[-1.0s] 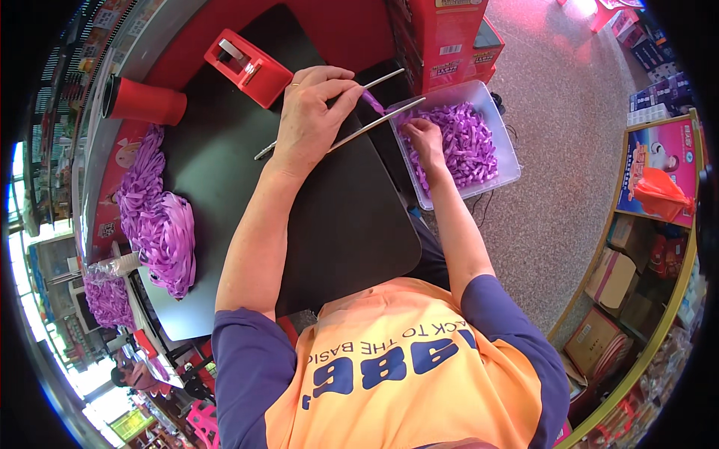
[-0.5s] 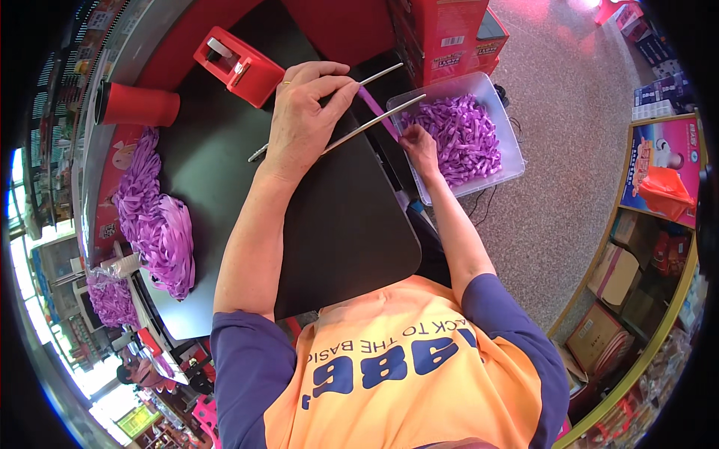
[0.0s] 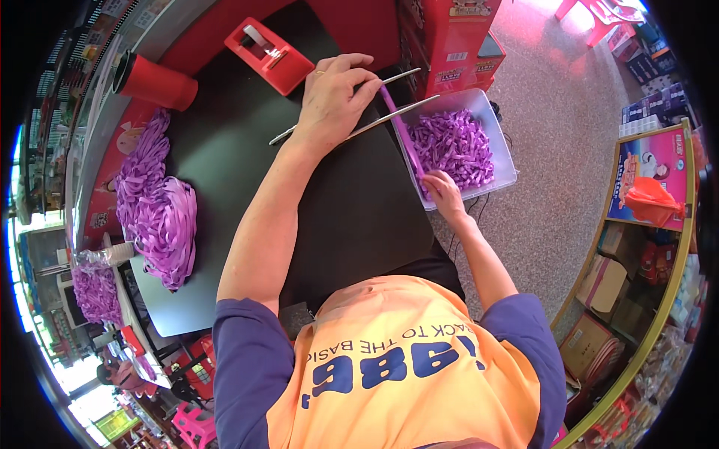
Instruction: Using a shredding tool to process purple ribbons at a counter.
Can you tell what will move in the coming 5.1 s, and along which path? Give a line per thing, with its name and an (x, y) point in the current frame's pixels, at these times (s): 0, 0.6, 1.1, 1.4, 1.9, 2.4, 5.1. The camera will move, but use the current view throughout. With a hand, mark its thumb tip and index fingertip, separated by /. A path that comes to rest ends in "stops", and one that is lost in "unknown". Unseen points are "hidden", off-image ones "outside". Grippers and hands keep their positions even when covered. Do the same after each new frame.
purple ribbon strip: (404, 137) (442, 187) (487, 119) (424, 80) (373, 49) (419, 102) (403, 94)
left hand: (376, 83)/(374, 79) (384, 75)/(381, 75) (391, 76)/(386, 79) (396, 75)/(392, 76) (383, 93)/(385, 86) (387, 92)/(391, 76) (429, 114)/(459, 130)
right hand: (425, 185)/(425, 179) (498, 323)/(489, 307) (658, 188)/(605, 170) outside outside (403, 111)/(394, 112) (438, 83)/(419, 104)

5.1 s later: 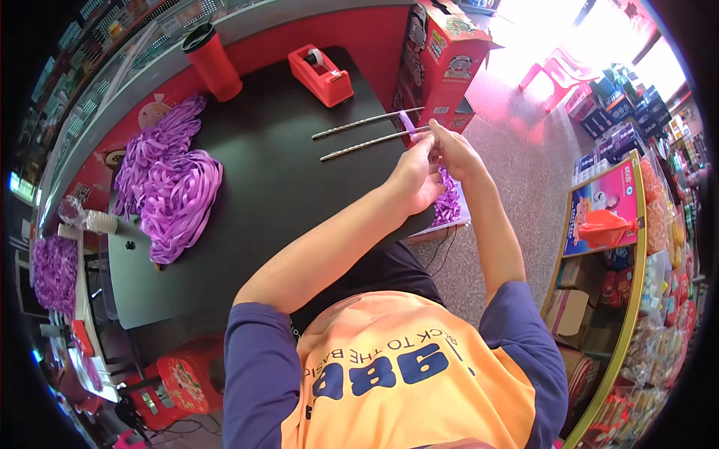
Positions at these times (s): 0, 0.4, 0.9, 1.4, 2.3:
left hand: (429, 136)/(447, 148) (399, 126)/(427, 133) (392, 122)/(412, 125) (405, 115)/(433, 108) (402, 115)/(430, 109)
right hand: (432, 121)/(416, 137) (434, 129)/(415, 141) (409, 68)/(398, 68) (333, 60)/(337, 67) (349, 80)/(352, 85)

